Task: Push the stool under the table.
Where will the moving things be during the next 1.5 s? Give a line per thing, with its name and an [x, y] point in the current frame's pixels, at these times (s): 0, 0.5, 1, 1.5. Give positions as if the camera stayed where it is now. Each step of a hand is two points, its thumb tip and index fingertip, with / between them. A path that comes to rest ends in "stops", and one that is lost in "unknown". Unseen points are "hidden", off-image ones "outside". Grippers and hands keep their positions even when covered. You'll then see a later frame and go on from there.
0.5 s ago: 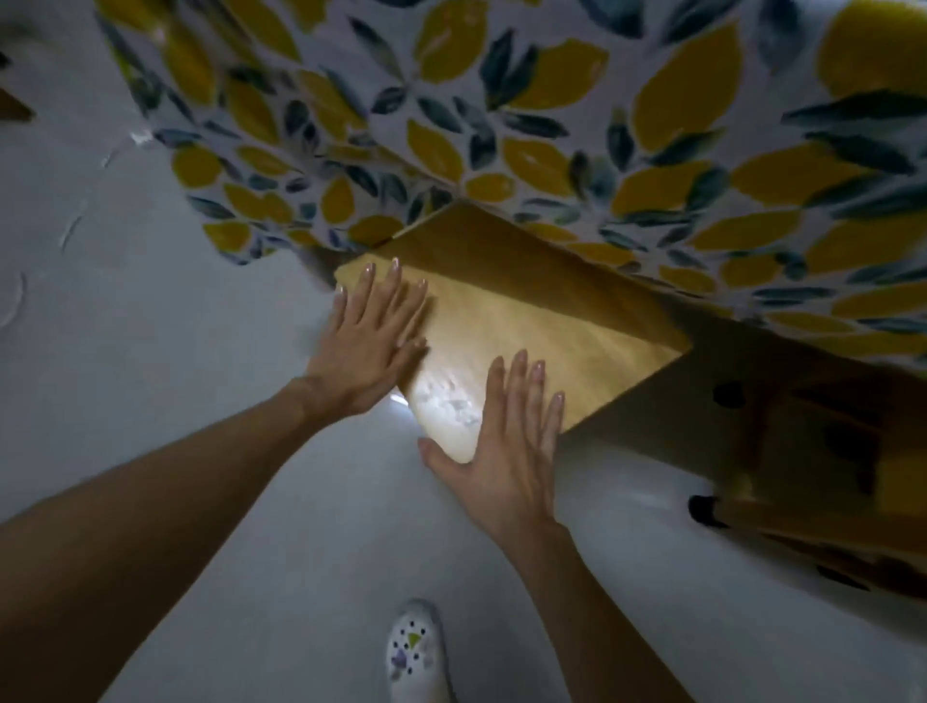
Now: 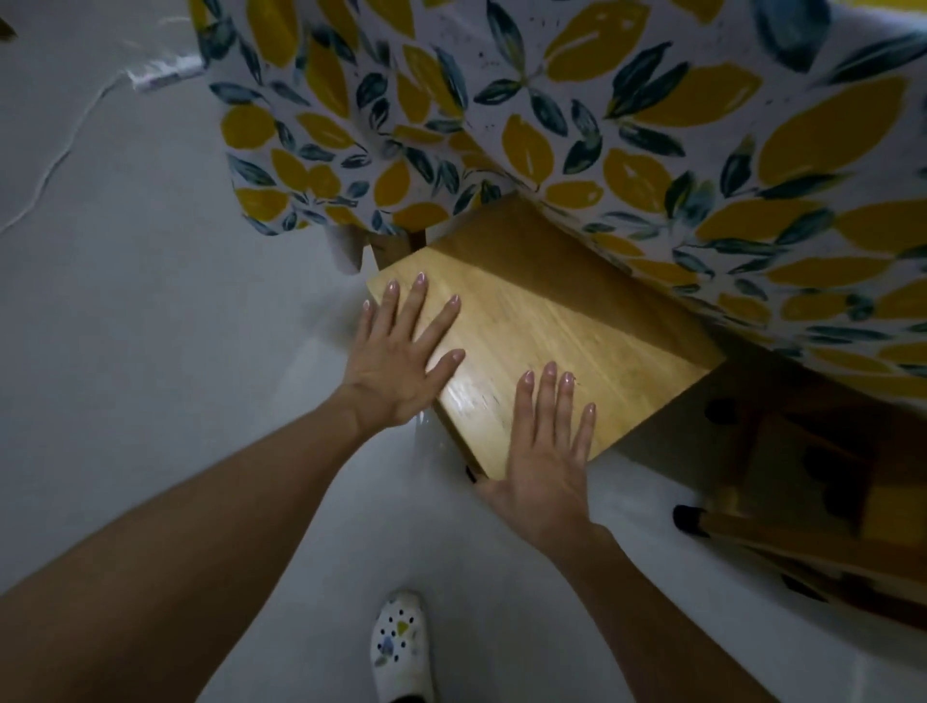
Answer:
square wooden stool: [539, 330] [505, 354] [487, 287] [488, 289]
left hand: [459, 348]/[453, 293] [472, 438]/[440, 369] [464, 323]/[449, 257] [467, 319]/[449, 263]
right hand: [476, 479]/[531, 376] [492, 490]/[549, 397] [481, 372]/[541, 293] [501, 364]/[543, 291]

